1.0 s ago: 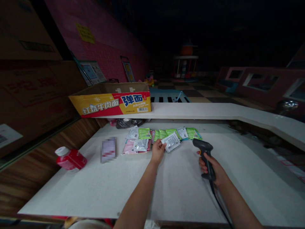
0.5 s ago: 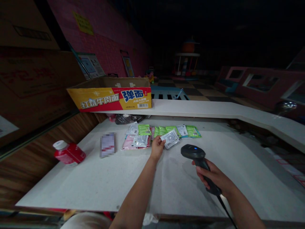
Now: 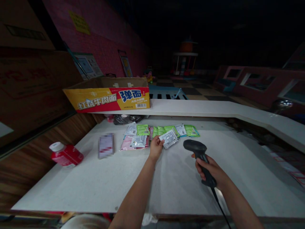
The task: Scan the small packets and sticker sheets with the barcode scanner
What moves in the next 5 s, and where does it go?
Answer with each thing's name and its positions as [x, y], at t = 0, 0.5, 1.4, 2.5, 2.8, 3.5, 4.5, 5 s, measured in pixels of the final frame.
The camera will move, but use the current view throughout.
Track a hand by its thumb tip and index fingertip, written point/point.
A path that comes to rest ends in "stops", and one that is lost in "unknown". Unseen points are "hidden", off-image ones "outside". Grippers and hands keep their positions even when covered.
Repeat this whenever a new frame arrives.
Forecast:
black barcode scanner: [201, 158] [210, 149] stops
silver sachet: [169, 139] [170, 138] [181, 126] [178, 130] stops
green sachet: hidden hidden [170, 128] [170, 128] [170, 128] [164, 131] [165, 128] [168, 136]
left hand: [166, 140]/[162, 138] [168, 142]/[163, 141] [186, 128]/[184, 131] [172, 136]/[173, 133] [170, 132]/[169, 128] [161, 130]/[161, 130] [164, 133]/[165, 133] [156, 133]/[158, 135]
right hand: [196, 158]/[193, 157] [211, 146]/[207, 147] [211, 144]/[206, 145] [211, 145]/[206, 145] stops

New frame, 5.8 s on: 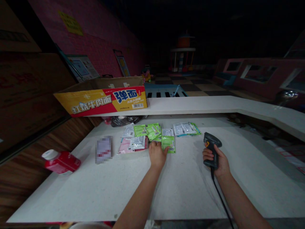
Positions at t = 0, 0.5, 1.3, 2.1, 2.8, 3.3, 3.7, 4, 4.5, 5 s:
black barcode scanner: [212, 148] [210, 149] [201, 162] [211, 148] [211, 146] [211, 147] [212, 147] [212, 148] [213, 149] [207, 151]
green sachet: [168, 144] [168, 140] [164, 139] [169, 136] [179, 126] stops
silver sachet: [168, 133] [168, 133] [168, 133] [168, 133] [168, 133] [168, 133] [171, 134] [170, 142] [171, 140] [166, 138]
left hand: [167, 147]/[162, 145] [164, 146]/[163, 147] [162, 145]/[161, 145] [166, 140]/[166, 139] [176, 128]/[176, 128] [182, 134]/[175, 129] [174, 144]/[171, 143] [170, 147]/[166, 147] [168, 146]/[164, 145] [163, 140]/[161, 138]
right hand: [212, 147]/[208, 144] [209, 147]/[205, 146] [195, 164]/[194, 163] [211, 146]/[206, 145] [212, 144]/[208, 143] [212, 144]/[208, 144] [212, 145]/[208, 144] [213, 146]/[208, 145] [213, 147]/[209, 145] [204, 150]/[199, 149]

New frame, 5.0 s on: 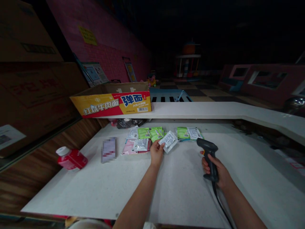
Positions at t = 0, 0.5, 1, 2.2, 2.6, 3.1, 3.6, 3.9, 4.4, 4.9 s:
black barcode scanner: [209, 156] [200, 167] [201, 169] [221, 153] stops
silver sachet: [169, 141] [169, 144] [169, 145] [181, 130] [185, 130] stops
green sachet: [157, 134] [157, 134] [157, 134] [157, 134] [157, 134] [157, 134] [157, 134] [157, 134] [159, 135] [165, 136]
left hand: [165, 143]/[163, 141] [165, 144]/[164, 142] [165, 144]/[164, 143] [178, 134]/[175, 136] [182, 132]/[179, 133] [180, 135]/[180, 134] [163, 136]/[163, 135] [159, 137]/[154, 132] [153, 136]/[154, 132] [162, 130]/[160, 130]
right hand: [206, 155]/[202, 154] [196, 172]/[193, 167] [195, 174]/[194, 171] [221, 150]/[217, 150] [220, 149]/[216, 150] [220, 150]/[216, 150] [220, 151]/[216, 150] stops

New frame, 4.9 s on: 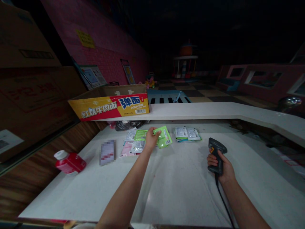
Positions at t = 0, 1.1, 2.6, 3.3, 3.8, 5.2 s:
black barcode scanner: [217, 153] [200, 170] [214, 154] stops
green sachet: [163, 137] [165, 148] [170, 139] [183, 134] [191, 131] [191, 132]
left hand: [160, 132]/[158, 131] [161, 143]/[161, 140] [172, 142]/[167, 141] unknown
right hand: [216, 152]/[212, 150] [195, 172]/[193, 171] [214, 150]/[209, 151] stops

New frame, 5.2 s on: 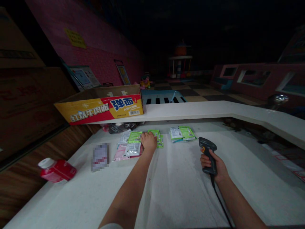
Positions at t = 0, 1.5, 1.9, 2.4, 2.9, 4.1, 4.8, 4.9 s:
black barcode scanner: [208, 153] [193, 168] [193, 168] [205, 157] [211, 154] stops
green sachet: [153, 136] [157, 142] [158, 142] [158, 142] [167, 137] [186, 130] stops
left hand: [155, 137]/[151, 135] [157, 143]/[156, 142] [155, 144]/[156, 143] [156, 142]/[156, 145] [165, 139]/[163, 141] [189, 136]/[188, 130] [161, 139]/[155, 133] [158, 141]/[151, 134]
right hand: [207, 151]/[204, 150] [186, 171]/[185, 168] [185, 172]/[186, 169] [204, 156]/[198, 154] [212, 152]/[206, 150] stops

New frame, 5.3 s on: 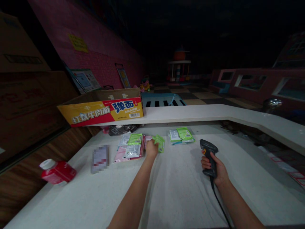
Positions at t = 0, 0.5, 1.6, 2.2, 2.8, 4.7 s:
black barcode scanner: [209, 155] [202, 159] [190, 170] [207, 159] [206, 157] [208, 160]
green sachet: [159, 143] [156, 145] [156, 144] [165, 135] [173, 133] [174, 135]
left hand: [158, 144]/[156, 143] [155, 147]/[153, 148] [154, 146]/[152, 148] [164, 139]/[160, 140] [171, 135]/[170, 135] [156, 147]/[155, 147]
right hand: [209, 153]/[205, 152] [197, 157]/[196, 157] [183, 168]/[183, 168] [206, 156]/[201, 156] [206, 154]/[201, 155] [207, 157]/[201, 156]

